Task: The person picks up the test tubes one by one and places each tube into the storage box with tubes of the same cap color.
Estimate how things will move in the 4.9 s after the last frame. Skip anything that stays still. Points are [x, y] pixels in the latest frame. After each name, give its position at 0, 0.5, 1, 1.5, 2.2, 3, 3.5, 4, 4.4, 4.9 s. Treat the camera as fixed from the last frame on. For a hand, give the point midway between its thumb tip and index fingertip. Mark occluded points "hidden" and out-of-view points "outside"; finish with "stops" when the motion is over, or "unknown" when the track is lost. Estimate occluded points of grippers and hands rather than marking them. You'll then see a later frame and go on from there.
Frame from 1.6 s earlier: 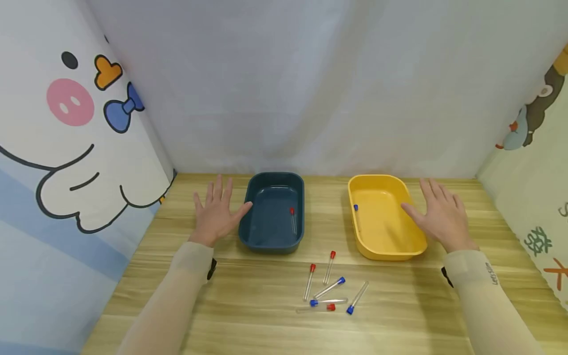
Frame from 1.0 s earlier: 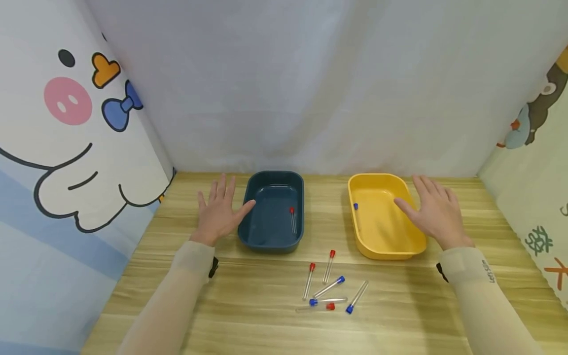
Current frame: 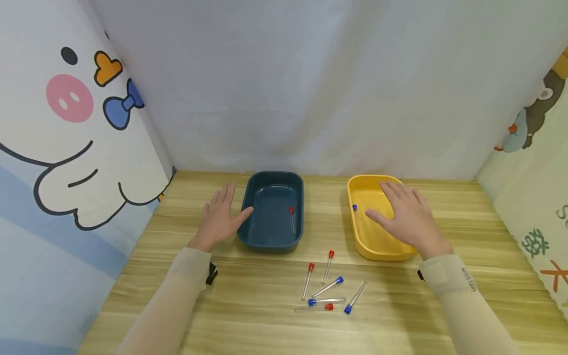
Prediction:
right hand: [365, 196] [355, 204] [347, 211] [339, 216] [329, 226] [314, 243] [308, 255] [304, 264] [301, 273] [299, 277]

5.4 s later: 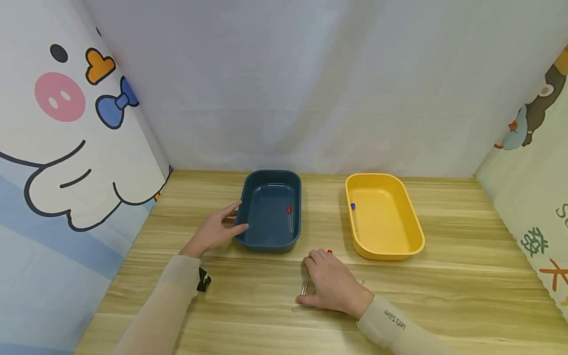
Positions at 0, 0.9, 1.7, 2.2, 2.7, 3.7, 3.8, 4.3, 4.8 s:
clear test tube with red cap: [305, 281] [305, 264] [305, 247] [306, 234] [302, 227] [297, 213] [295, 212] [282, 205] [275, 205]
right hand: [297, 274] [298, 257] [299, 241] [298, 231] [296, 224] [290, 211] [288, 209] [277, 204] [270, 204]

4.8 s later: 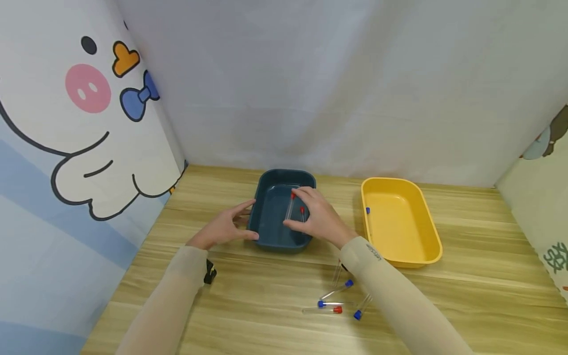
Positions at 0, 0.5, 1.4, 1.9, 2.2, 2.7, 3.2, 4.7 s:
clear test tube with red cap: [290, 206] [280, 205] [275, 208] [273, 212] [270, 213] [269, 215] [266, 218] [264, 220]
right hand: [284, 205] [275, 203] [270, 207] [266, 209] [264, 211] [261, 212] [259, 214] [267, 205]

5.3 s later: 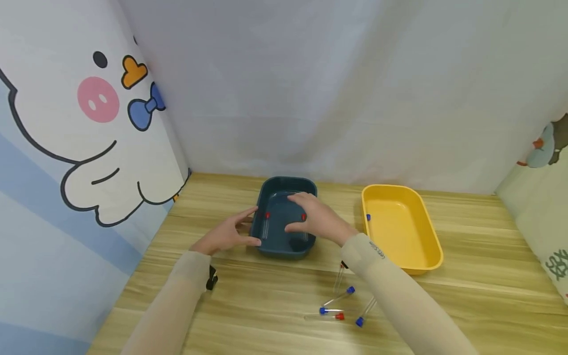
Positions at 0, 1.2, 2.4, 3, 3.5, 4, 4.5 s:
right hand: [283, 211] [314, 220] [331, 247] [331, 254] [329, 264] stops

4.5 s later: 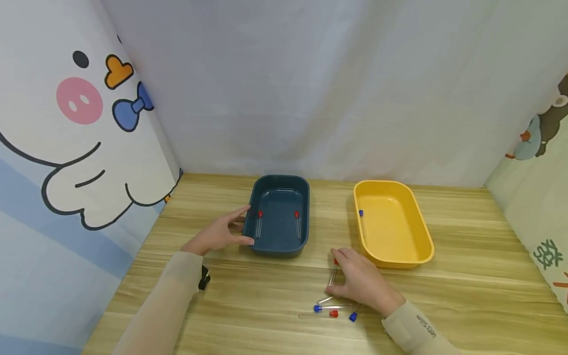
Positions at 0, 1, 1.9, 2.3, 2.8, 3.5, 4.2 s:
clear test tube with red cap: [333, 274] [332, 265] [328, 252] [323, 242] [319, 232] [308, 222] [293, 218]
right hand: [323, 264] [323, 256] [320, 246] [316, 238] [312, 229] [302, 219] [287, 215]

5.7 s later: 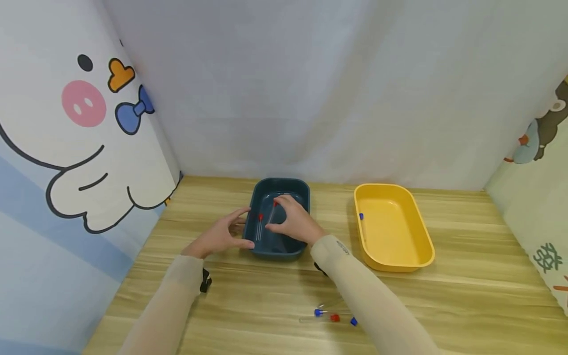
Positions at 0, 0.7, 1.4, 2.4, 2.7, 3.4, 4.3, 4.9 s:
clear test tube with red cap: [272, 213] [267, 220] [264, 224] stops
right hand: [267, 211] [263, 216] [259, 220] [259, 221] [259, 214] [268, 209] [295, 210] [310, 228]

